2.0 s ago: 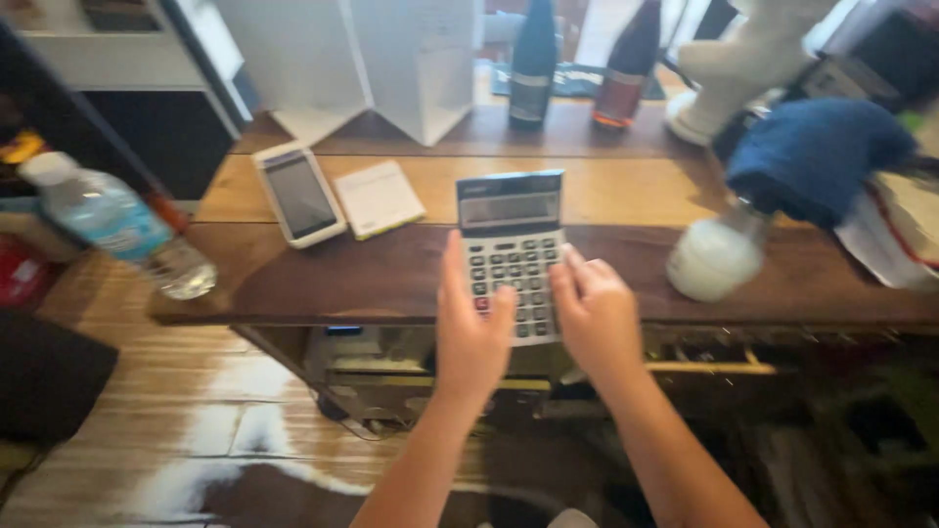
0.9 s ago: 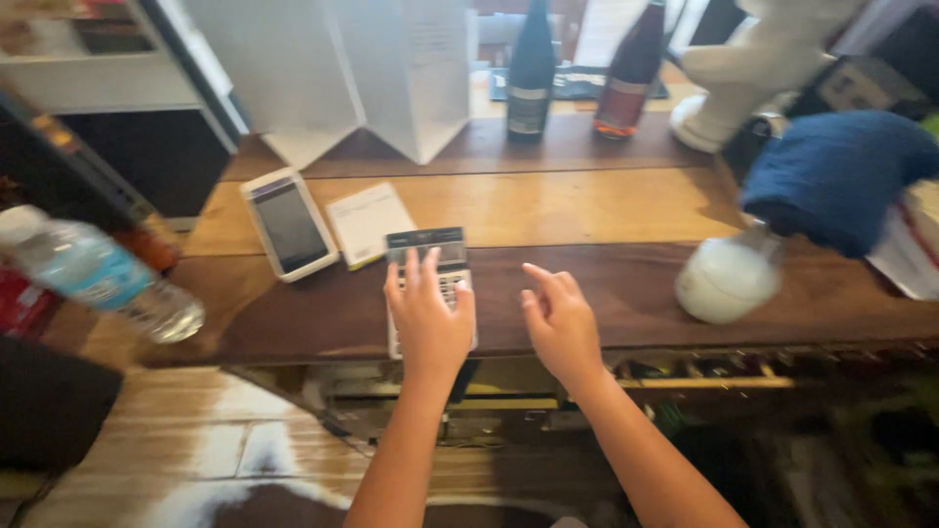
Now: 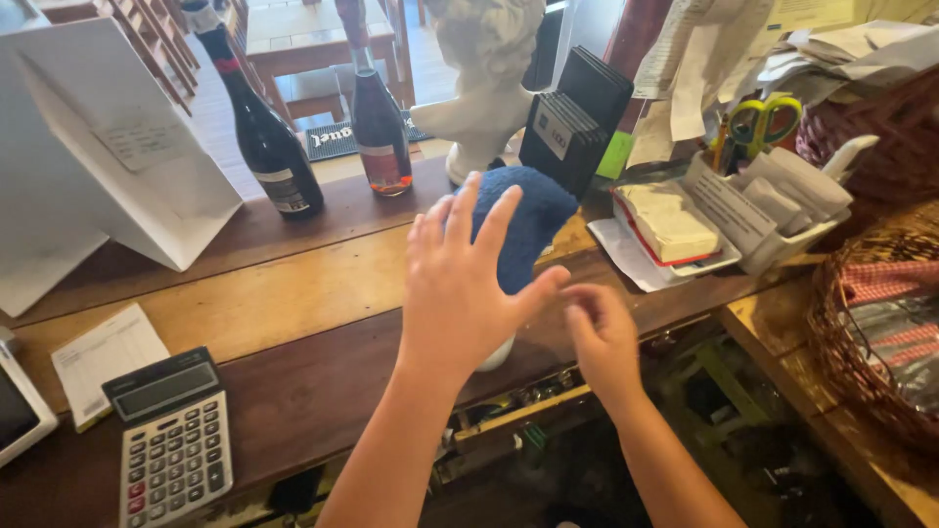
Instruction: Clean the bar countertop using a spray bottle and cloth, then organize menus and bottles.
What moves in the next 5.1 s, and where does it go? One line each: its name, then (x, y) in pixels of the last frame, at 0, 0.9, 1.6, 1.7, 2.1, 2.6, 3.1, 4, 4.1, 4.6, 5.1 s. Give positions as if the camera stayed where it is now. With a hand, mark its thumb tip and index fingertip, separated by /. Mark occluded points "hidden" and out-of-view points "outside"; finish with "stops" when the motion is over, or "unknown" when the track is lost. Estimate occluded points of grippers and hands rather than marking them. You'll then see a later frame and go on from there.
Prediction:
blue cloth: (528, 217) (528, 217) (528, 217) (528, 217) (528, 217) (528, 217) (528, 217) (467, 239) (464, 242) (515, 221) (509, 277)
spray bottle with black trigger: (496, 352) (496, 352) (496, 352) (496, 352) (496, 352) (496, 352) (491, 346) (482, 336) (477, 339) (463, 359) (386, 400)
black tape dispenser: hidden (542, 242) (516, 168) (513, 159) (562, 251) (559, 261) (563, 254) (522, 250) (517, 250) (487, 247) (487, 247)
left hand: (562, 277)/(517, 189) (527, 231)/(495, 171) (416, 280)/(387, 241) (400, 287)/(371, 246) (382, 304)/(359, 262) (407, 302)/(381, 255) (527, 239)/(481, 172) (503, 299)/(488, 269) (500, 299)/(489, 268) (478, 312)/(427, 271) (395, 364)/(329, 310)
right hand: (573, 307)/(572, 291) (526, 261)/(543, 230) (522, 220)/(544, 202) (531, 225)/(554, 207) (536, 269)/(574, 250) (535, 266)/(567, 254) (542, 262)/(573, 226) (491, 296)/(469, 226) (508, 299)/(470, 231) (574, 193)/(564, 184) (543, 227)/(538, 226)

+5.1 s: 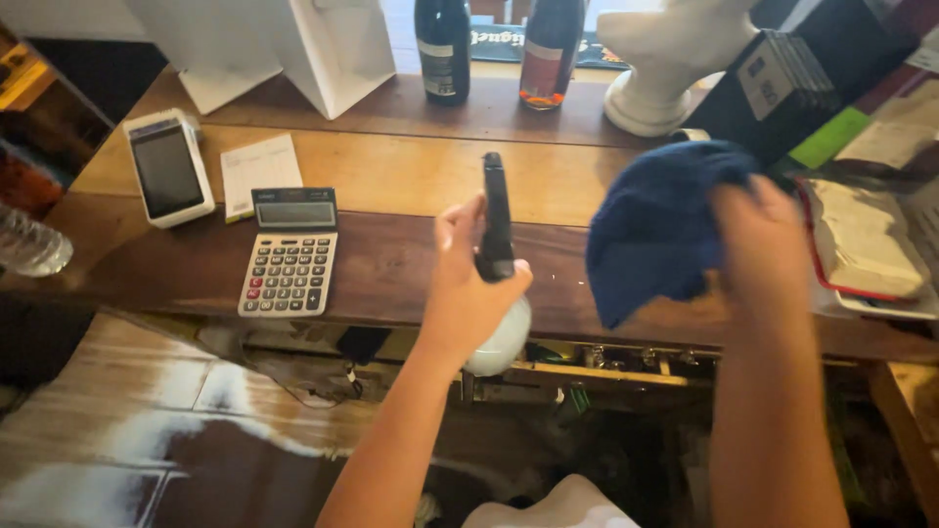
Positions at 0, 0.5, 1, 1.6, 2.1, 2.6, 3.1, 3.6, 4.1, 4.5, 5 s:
blue cloth: (663, 227) (555, 253) (556, 252) (571, 235) (556, 280) (536, 280) (547, 254) (548, 250) (554, 245) stops
spray bottle with black trigger: (496, 301) (465, 262) (457, 260) (464, 258) (466, 255) (434, 278) (409, 400) (424, 368) (410, 401) (369, 384) (345, 363)
left hand: (523, 268)/(483, 194) (487, 224)/(449, 161) (480, 230)/(446, 158) (487, 230)/(450, 158) (487, 229)/(452, 153) (459, 237)/(432, 170) (466, 321)/(454, 297) (471, 287)/(461, 273) (466, 320)/(456, 312) (403, 310)/(389, 286) (374, 291)/(369, 257)
right hand: (728, 184)/(721, 182) (582, 285)/(568, 259) (566, 236)/(596, 197) (588, 219)/(576, 193) (591, 294)/(566, 281) (542, 294)/(542, 242) (549, 254)/(570, 233) (549, 250)/(576, 237) (557, 245)/(585, 236) stops

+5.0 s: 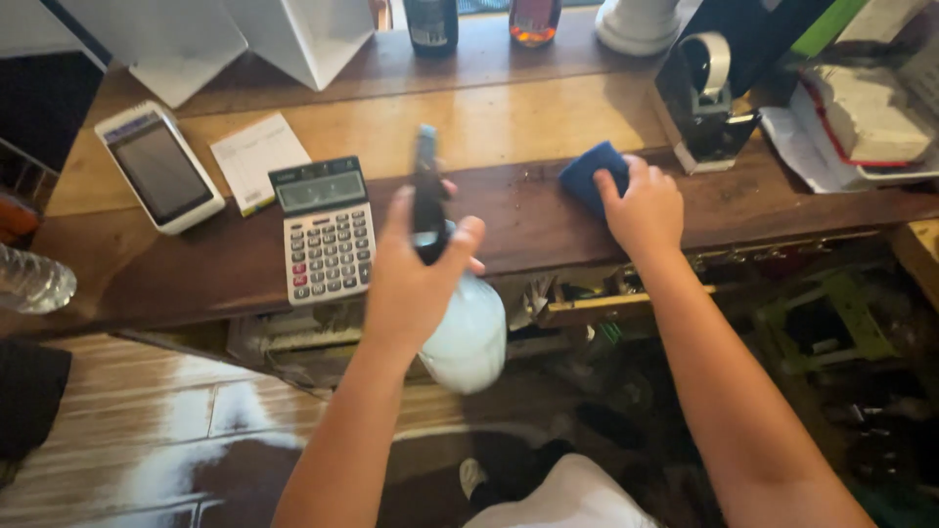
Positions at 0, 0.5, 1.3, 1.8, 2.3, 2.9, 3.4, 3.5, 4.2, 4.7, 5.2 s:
blue cloth: (593, 176) (600, 131) (579, 114) (431, 199) (412, 215) (445, 221) (558, 211) (471, 238) (436, 206) (416, 145) (527, 52)
spray bottle with black trigger: (458, 308) (403, 224) (383, 195) (313, 206) (338, 199) (383, 212) (387, 215) (388, 215) (389, 213) (389, 194) (392, 180)
left hand: (478, 228)/(454, 199) (407, 171)/(356, 124) (385, 142)/(318, 95) (316, 132)/(258, 63) (340, 124)/(287, 61) (391, 142)/(350, 95) (397, 163)/(347, 109) (400, 161)/(350, 107) (402, 166)/(344, 115) (402, 165)/(344, 116) (406, 158)/(351, 111)
right hand: (599, 175)/(625, 158) (599, 153)/(606, 119) (583, 141)/(570, 117) (466, 227)/(435, 207) (437, 261)/(408, 239) (460, 266)/(438, 234) (578, 237)/(559, 218) (500, 271)/(478, 252) (470, 231)/(444, 211) (444, 178)/(415, 154) (537, 77)/(528, 52)

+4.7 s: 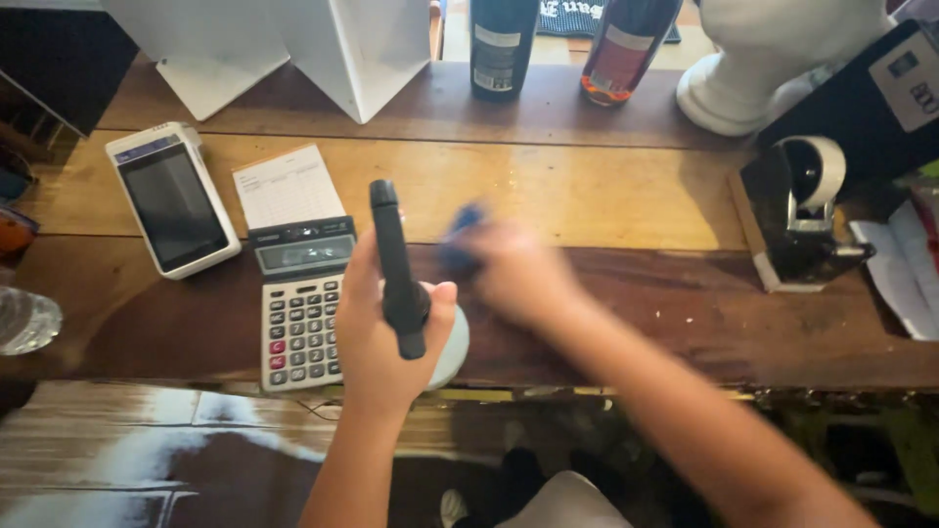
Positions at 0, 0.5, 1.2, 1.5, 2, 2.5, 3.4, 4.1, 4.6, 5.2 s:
blue cloth: (462, 241) (602, 136) (547, 130) (440, 142) (572, 141) (626, 188) (501, 291) stops
spray bottle with black trigger: (424, 330) (429, 308) (439, 304) (432, 306) (426, 311) (430, 317) (431, 302) (438, 288) (422, 288) (411, 288)
rosé wine bottle with pink foil: (624, 48) (624, 48) (624, 48) (624, 48) (624, 48) (624, 48) (624, 48) (615, 15) (583, 29) (353, 107)
left hand: (444, 291)/(382, 230) (450, 279)/(392, 216) (454, 280)/(391, 215) (448, 278)/(386, 220) (444, 275)/(376, 219) (449, 272)/(383, 213) (442, 268)/(379, 211) (455, 261)/(393, 203) (427, 253)/(362, 200) (441, 268)/(358, 208)
right hand: (487, 271)/(459, 240) (609, 156)/(603, 125) (544, 148)/(543, 120) (458, 169)/(430, 145) (573, 159)/(563, 135) (631, 221)/(621, 183) (621, 36)/outside outside outside (303, 42)/(325, 21)

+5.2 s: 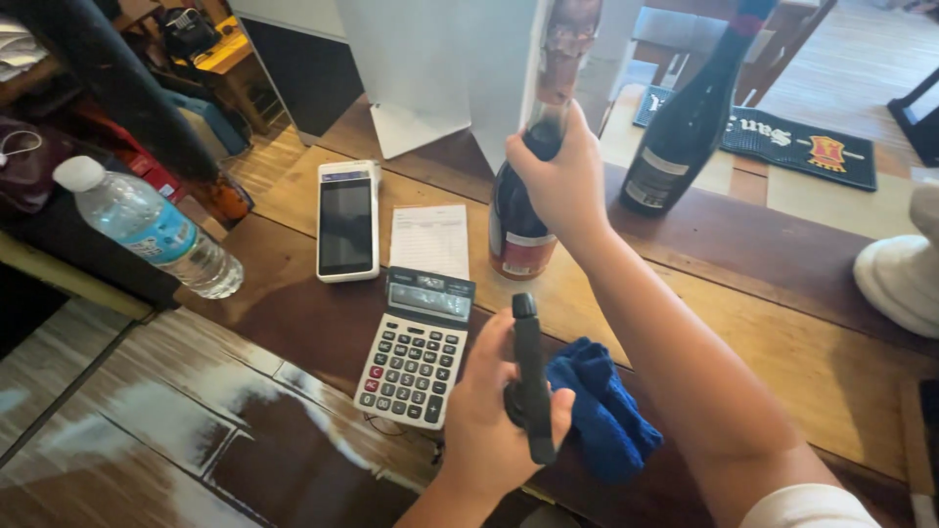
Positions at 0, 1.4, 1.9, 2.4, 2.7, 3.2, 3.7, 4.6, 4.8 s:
blue cloth: (605, 409) (605, 409) (605, 409) (605, 409) (605, 409) (598, 395) (771, 338) (596, 233) (679, 230)
spray bottle with black trigger: (531, 403) (543, 402) (548, 411) (548, 427) (545, 431) (590, 512) (656, 526) (630, 428) (609, 404)
rosé wine bottle with pink foil: (530, 198) (512, 187) stops
dark wine bottle with red neck band: (684, 129) (691, 128) (675, 174) (580, 240) (576, 246) (553, 266) stops
left hand: (565, 394)/(509, 308) (571, 385)/(511, 311) (576, 376)/(523, 306) (581, 386)/(531, 314) (577, 391)/(527, 319) (640, 451)/(604, 359) (739, 416)/(699, 412) (666, 415)/(623, 327) (643, 393)/(597, 309)
right hand: (512, 139)/(537, 125) (664, 115)/(725, 78) (641, 170)/(707, 132) (545, 263)/(600, 215) (539, 272)/(592, 217) (592, 484)/(590, 422) (807, 383)/(813, 333) (611, 256)/(601, 226) (691, 235)/(673, 227)

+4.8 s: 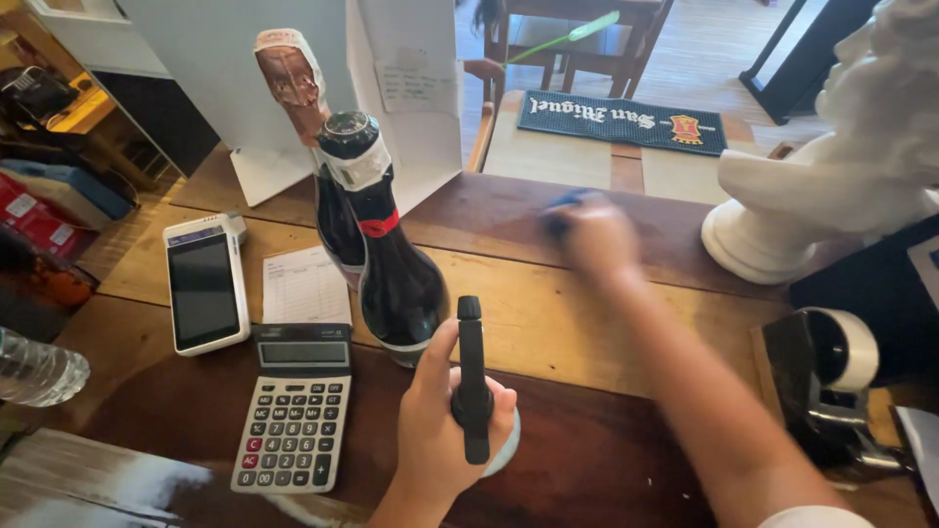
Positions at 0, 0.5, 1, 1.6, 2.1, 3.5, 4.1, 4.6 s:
blue cloth: (565, 217) (467, 208) (484, 186) (548, 204) (611, 197) (666, 182) (685, 271) (672, 403)
spray bottle with black trigger: (478, 414) (483, 411) (494, 402) (489, 408) (518, 407) (576, 260) (575, 308) (580, 453)
left hand: (511, 394)/(455, 320) (518, 398)/(461, 317) (525, 395)/(470, 313) (520, 394)/(460, 320) (545, 380)/(490, 306) (602, 219)/(551, 167) (610, 248)/(564, 197) (630, 393)/(585, 322)
right hand: (570, 221)/(553, 216) (484, 222)/(459, 205) (490, 199)/(469, 184) (564, 216)/(544, 198) (625, 208)/(609, 187) (672, 194)/(667, 176) (690, 298)/(688, 268) (687, 465)/(672, 428)

